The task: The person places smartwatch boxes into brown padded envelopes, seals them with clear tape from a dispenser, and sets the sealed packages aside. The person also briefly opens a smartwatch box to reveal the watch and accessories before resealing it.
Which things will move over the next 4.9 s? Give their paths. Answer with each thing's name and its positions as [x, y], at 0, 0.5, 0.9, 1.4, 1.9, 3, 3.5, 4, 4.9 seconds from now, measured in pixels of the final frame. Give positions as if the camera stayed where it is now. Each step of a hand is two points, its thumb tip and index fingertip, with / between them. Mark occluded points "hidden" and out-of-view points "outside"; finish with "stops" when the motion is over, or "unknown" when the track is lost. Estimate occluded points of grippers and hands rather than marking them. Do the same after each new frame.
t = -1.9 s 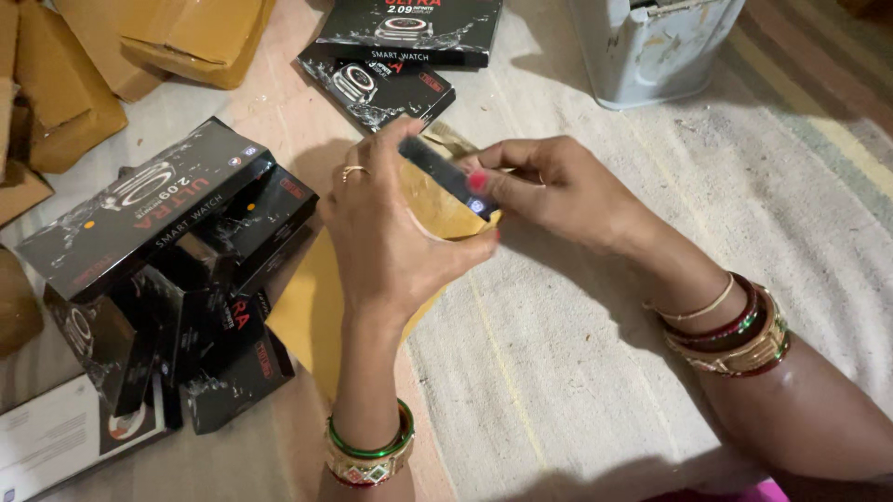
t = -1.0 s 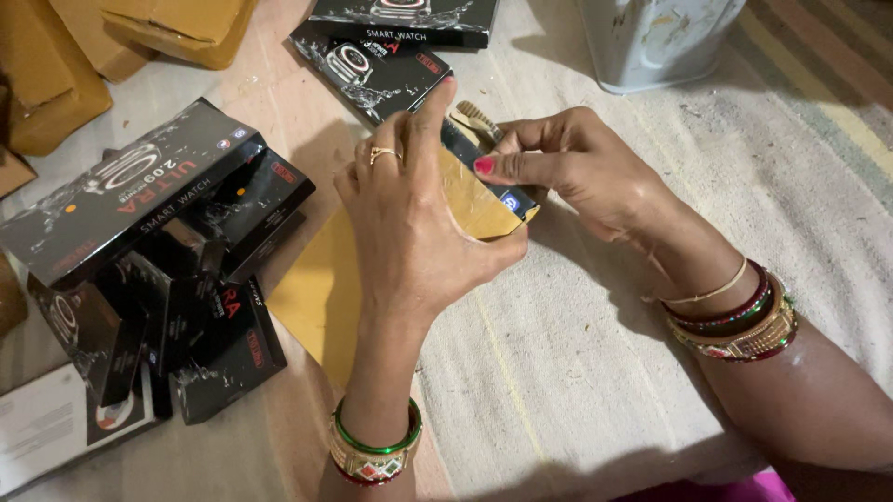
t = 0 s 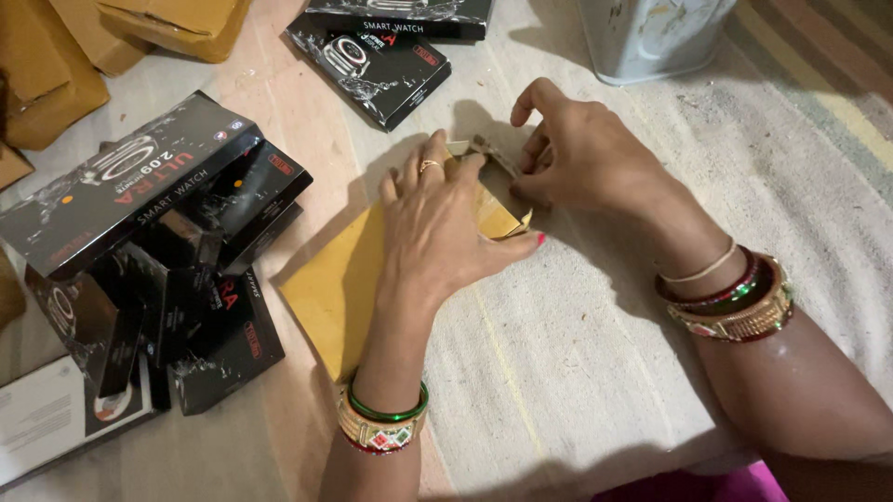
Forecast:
yellow-brown cardboard mailer: [384, 265] [539, 264] [534, 282] [533, 284] [536, 300] [538, 308] [537, 305] [533, 295] [537, 296]
left hand: [531, 244]/[474, 155] [474, 156]/[452, 170] [467, 161]/[472, 141] [454, 146]/[468, 131] [460, 148]/[473, 139] [474, 158]/[483, 144] [479, 158]/[485, 141] [508, 149]/[499, 143] [518, 146]/[508, 140]
right hand: [524, 185]/[527, 124] [523, 108]/[542, 63] [528, 143]/[516, 106] [537, 127]/[521, 103] [510, 134]/[498, 121] [517, 141]/[495, 114] [531, 141]/[525, 104] unknown

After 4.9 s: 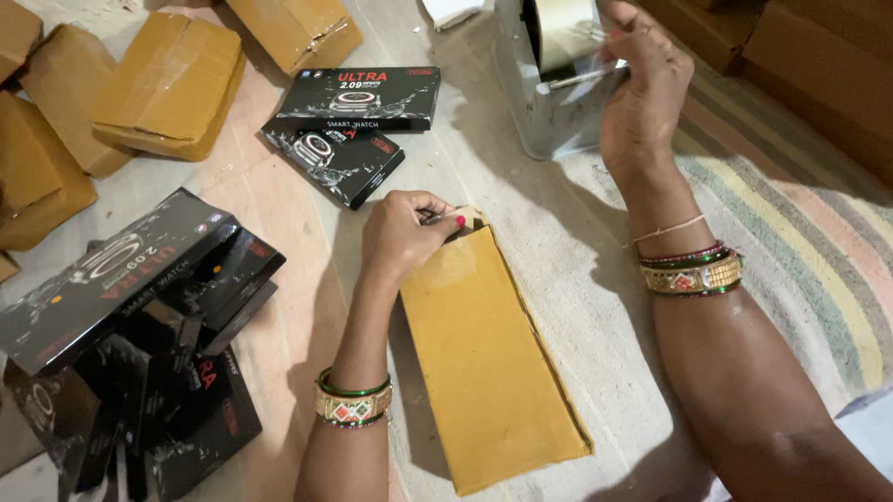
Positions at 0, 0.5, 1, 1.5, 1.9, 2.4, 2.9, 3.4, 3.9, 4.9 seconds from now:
strip of clear tape: hidden hidden hidden hidden [565, 93] [507, 141] [445, 191] [421, 208] [435, 210] [430, 213]
left hand: [460, 220]/[450, 215] [459, 218]/[447, 214] [441, 210]/[432, 216] [441, 224]/[434, 220] [438, 223]/[427, 224] [419, 215]/[426, 215] [424, 213]/[425, 219] [416, 194]/[430, 206] [436, 218]/[435, 216] [424, 220]/[421, 173]
right hand: [624, 37]/[621, 56] [584, 115]/[586, 113] [630, 118]/[635, 103] [648, 57]/[587, 100] [590, 94]/[590, 103] [596, 124]/[597, 133] [477, 177]/[471, 179] [444, 202]/[443, 198] [454, 213]/[481, 143] [447, 212]/[428, 201]

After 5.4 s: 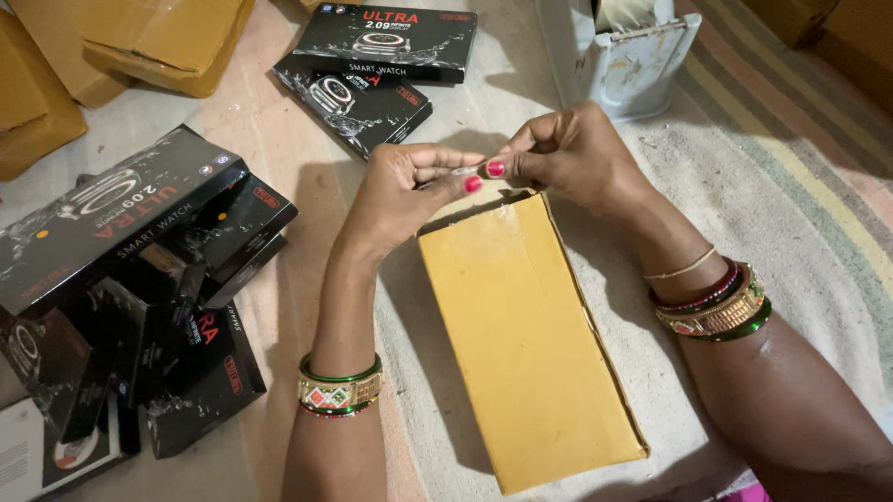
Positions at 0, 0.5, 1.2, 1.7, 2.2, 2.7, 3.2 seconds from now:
yellow-brown cardboard mailer: [529, 339] [531, 341] [537, 328] [535, 341] [501, 307] [476, 285] [486, 302]
strip of clear tape: [476, 169] [468, 178] [482, 167] [469, 184] [473, 141] [486, 130] [490, 157]
left hand: [475, 180]/[482, 157] [450, 193]/[458, 174] [431, 179]/[443, 173] [468, 195]/[466, 192] [444, 143]/[417, 118] [511, 211]/[438, 133] [483, 191]/[447, 166]
right hand: [500, 166]/[502, 169] [504, 164]/[515, 170] [553, 132]/[533, 134] [502, 184]/[486, 174] [526, 132]/[531, 128] [541, 144]/[543, 105] [535, 146]/[530, 151]

